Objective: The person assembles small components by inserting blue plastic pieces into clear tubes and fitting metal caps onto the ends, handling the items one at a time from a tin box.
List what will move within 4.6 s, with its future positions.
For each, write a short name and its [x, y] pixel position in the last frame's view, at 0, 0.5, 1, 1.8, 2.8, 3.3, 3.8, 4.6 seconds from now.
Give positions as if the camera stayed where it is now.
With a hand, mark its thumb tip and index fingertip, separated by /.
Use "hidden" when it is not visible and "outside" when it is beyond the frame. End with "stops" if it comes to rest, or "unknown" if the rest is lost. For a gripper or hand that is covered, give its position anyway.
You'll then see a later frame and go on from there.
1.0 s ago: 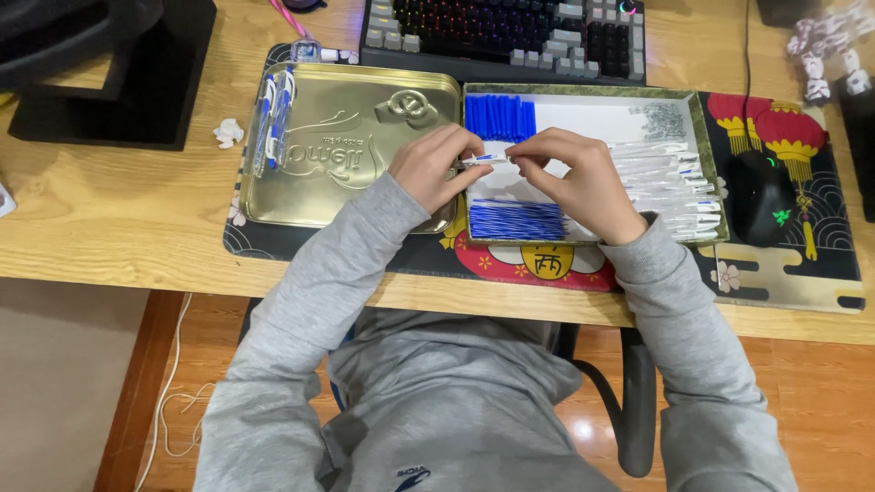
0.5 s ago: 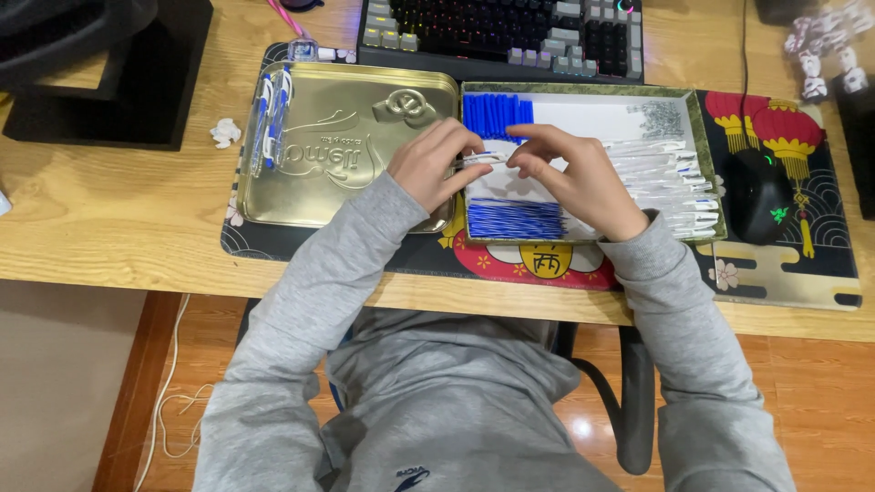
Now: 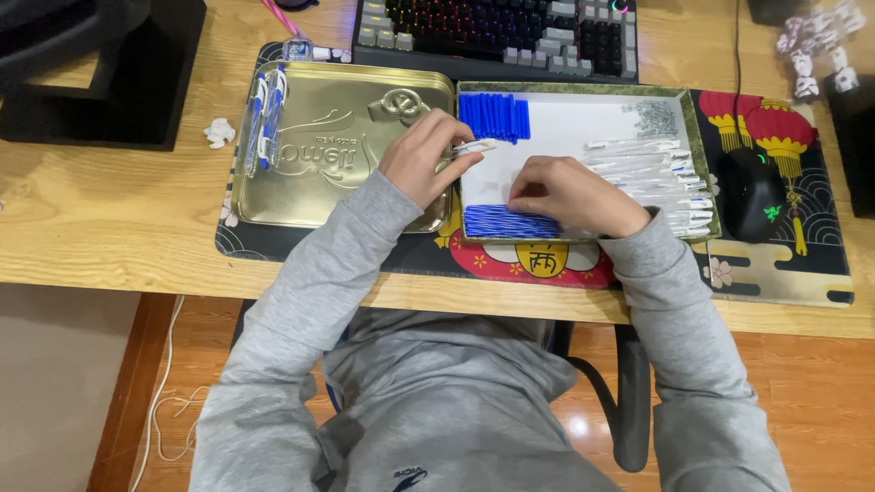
thin blue ink refill: hidden hidden [501, 155] [523, 151] [512, 142] hidden hidden hidden
left hand: [478, 154]/[471, 141] [469, 153]/[469, 138] [475, 158]/[485, 139] [476, 161]/[481, 156] [473, 152]/[477, 144] [476, 153]/[473, 145] [474, 154]/[471, 146] [478, 163]/[478, 154]
right hand: [509, 208]/[510, 201] [509, 207]/[509, 200] [521, 163]/[500, 138] [522, 153]/[514, 146] [529, 144]/[509, 130] [530, 160]/[526, 125] [537, 162]/[536, 151] [528, 153]/[523, 141]

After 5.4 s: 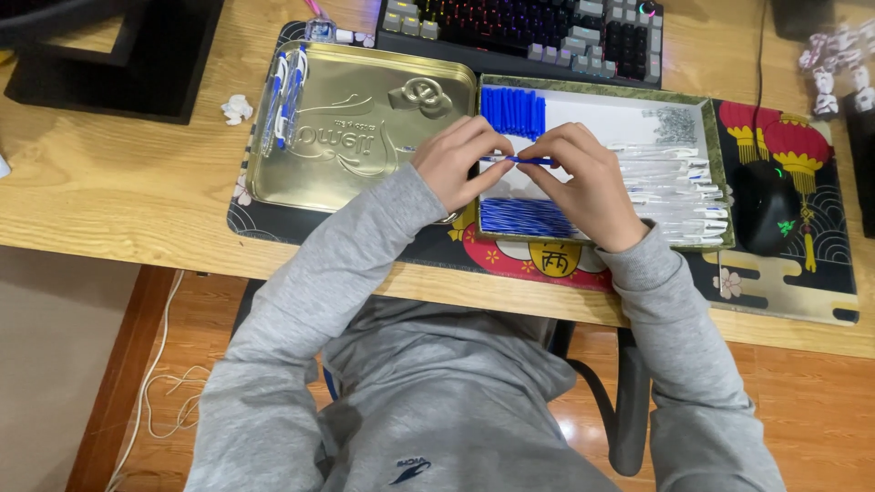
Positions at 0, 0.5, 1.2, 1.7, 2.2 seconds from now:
clear pen barrel with white clip: [489, 159] [480, 146] [498, 172] [503, 171] [486, 147]
short blue plastic pen plunger: [530, 160] [520, 145] [519, 174] [514, 161] [508, 148]
left hand: [509, 162]/[510, 154] [503, 149]/[505, 139] [519, 178]/[519, 169] [521, 184]/[527, 166] [509, 159]/[504, 137]
right hand: [525, 163]/[518, 153] [544, 145]/[542, 137] [521, 179]/[525, 159] [521, 178]/[524, 158] [550, 140]/[538, 140]

